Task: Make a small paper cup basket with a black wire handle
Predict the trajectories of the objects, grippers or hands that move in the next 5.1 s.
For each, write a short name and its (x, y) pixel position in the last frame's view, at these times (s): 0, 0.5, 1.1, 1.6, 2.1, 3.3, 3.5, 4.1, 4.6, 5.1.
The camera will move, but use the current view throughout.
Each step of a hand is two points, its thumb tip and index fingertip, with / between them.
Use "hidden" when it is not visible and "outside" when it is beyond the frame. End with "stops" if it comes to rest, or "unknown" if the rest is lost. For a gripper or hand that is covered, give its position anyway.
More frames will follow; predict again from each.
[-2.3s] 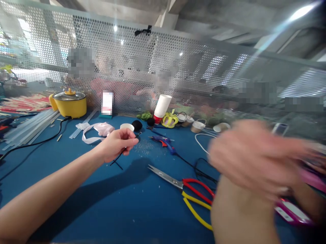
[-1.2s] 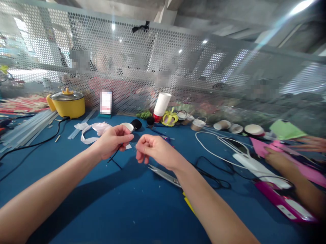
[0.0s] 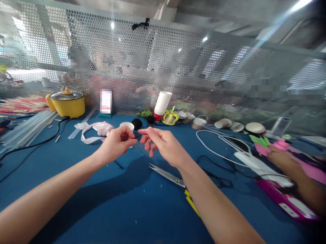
thin black wire: (135, 136) (135, 133) (138, 142) (137, 139) (138, 141) stops
left hand: (139, 140)/(132, 139) (137, 138)/(130, 137) (137, 144)/(135, 144) (135, 140)/(134, 144) (135, 142)/(135, 147) stops
right hand: (145, 127)/(138, 138) (147, 126)/(137, 133) (137, 136)/(141, 148) (138, 139)/(137, 135) (139, 142)/(140, 141) (139, 139)/(143, 144) (141, 134)/(143, 142) (141, 133)/(144, 146) (139, 135)/(143, 144) (139, 138)/(142, 143)

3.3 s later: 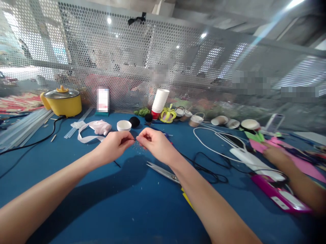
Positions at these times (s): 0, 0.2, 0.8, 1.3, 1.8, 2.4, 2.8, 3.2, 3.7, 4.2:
thin black wire: (135, 140) (136, 139) (136, 140) (136, 141) (135, 141) (136, 140) (135, 141) (133, 141) (122, 133) (122, 139)
left hand: (133, 141)/(132, 146) (132, 141)/(132, 145) (132, 142)/(132, 147) (131, 142)/(132, 146) (132, 142)/(131, 147) (132, 142)/(131, 147) (132, 142)/(131, 147) (133, 143)/(131, 148) (135, 134)/(134, 139) (137, 136)/(129, 143)
right hand: (136, 137)/(140, 142) (138, 131)/(140, 140) (137, 131)/(141, 143) (136, 133)/(140, 142) (135, 135)/(138, 141) (137, 130)/(140, 140) (135, 138)/(139, 142) (134, 137)/(141, 147) (131, 142)/(138, 140) (129, 146)/(134, 140)

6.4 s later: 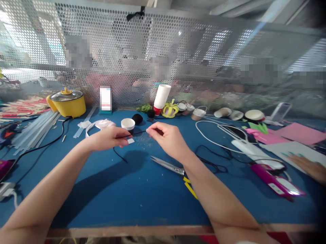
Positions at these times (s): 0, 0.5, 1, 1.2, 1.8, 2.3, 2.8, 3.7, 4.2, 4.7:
thin black wire: (132, 134) (137, 137) (137, 136) (137, 135) (137, 135) (138, 132) (138, 132) (133, 136) stops
left hand: (130, 144)/(133, 142) (133, 138)/(135, 139) (133, 137)/(132, 139) (133, 137)/(132, 140) (137, 137)/(138, 141) (139, 140)/(137, 140) (140, 141)/(138, 139) (135, 145)/(136, 144) (137, 135)/(133, 140) (138, 133)/(133, 138)
right hand: (147, 130)/(147, 134) (139, 138)/(141, 141) (139, 135)/(143, 139) (140, 133)/(143, 136) (140, 133)/(140, 131) (142, 131)/(141, 127) (144, 129)/(142, 131) (140, 135)/(136, 134) (139, 134)/(138, 133) (141, 132)/(138, 131)

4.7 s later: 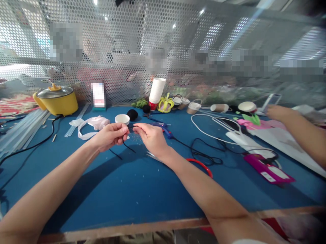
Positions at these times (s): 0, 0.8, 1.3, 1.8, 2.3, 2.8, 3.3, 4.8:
thin black wire: (128, 129) (126, 124) (132, 129) (133, 133) (133, 135) (133, 138) (132, 133) (132, 133)
left hand: (131, 128)/(126, 134) (117, 114)/(117, 119) (124, 121)/(123, 121) (126, 122)/(124, 125) (123, 119)/(124, 128) (126, 123)/(126, 132) (122, 119)/(124, 127) (123, 122)/(124, 124)
right hand: (135, 127)/(132, 126) (137, 122)/(133, 123) (142, 117)/(140, 121) (142, 121)/(140, 128) (142, 118)/(142, 127) (140, 122)/(141, 132) (141, 117)/(136, 125) (141, 120)/(140, 123)

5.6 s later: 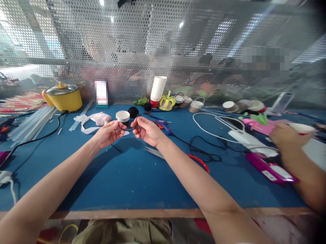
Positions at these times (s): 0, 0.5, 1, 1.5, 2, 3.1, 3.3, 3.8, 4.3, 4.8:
left hand: (120, 122)/(121, 125) (122, 125)/(123, 129) (122, 124)/(123, 128) (119, 122)/(123, 125) (121, 123)/(125, 126) (128, 134)/(129, 141) (129, 132)/(128, 139) (128, 130)/(128, 136) (122, 125)/(127, 129) (122, 125)/(127, 130)
right hand: (135, 118)/(136, 123) (132, 122)/(133, 127) (132, 122)/(133, 127) (134, 122)/(133, 123) (133, 122)/(133, 123) (131, 127)/(132, 132) (131, 125)/(130, 131) (131, 124)/(130, 130) (131, 124)/(131, 124) (132, 123)/(131, 125)

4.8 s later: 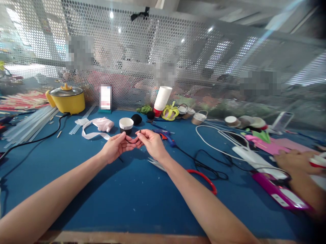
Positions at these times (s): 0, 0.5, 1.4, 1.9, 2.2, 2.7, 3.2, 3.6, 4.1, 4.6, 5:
thin black wire: (132, 142) (133, 141) (130, 142) (132, 142) (132, 142) (132, 143) (126, 134) (124, 132) (123, 130) (128, 143) (128, 143)
left hand: (126, 133)/(131, 139) (125, 131)/(128, 133) (126, 132)/(126, 134) (125, 131)/(126, 133) (124, 131)/(125, 136) (125, 131)/(125, 136) (130, 136)/(130, 138) (131, 137)/(129, 140) (129, 135)/(126, 137) (131, 143)/(133, 146) (131, 140)/(132, 146)
right hand: (136, 133)/(135, 134) (141, 128)/(136, 132) (131, 139)/(130, 137) (136, 133)/(134, 134) (138, 133)/(135, 133) (139, 133)/(138, 137) (137, 133)/(137, 133) (137, 133)/(137, 136) (136, 133)/(135, 133) (133, 139)/(133, 142) (133, 139)/(136, 143)

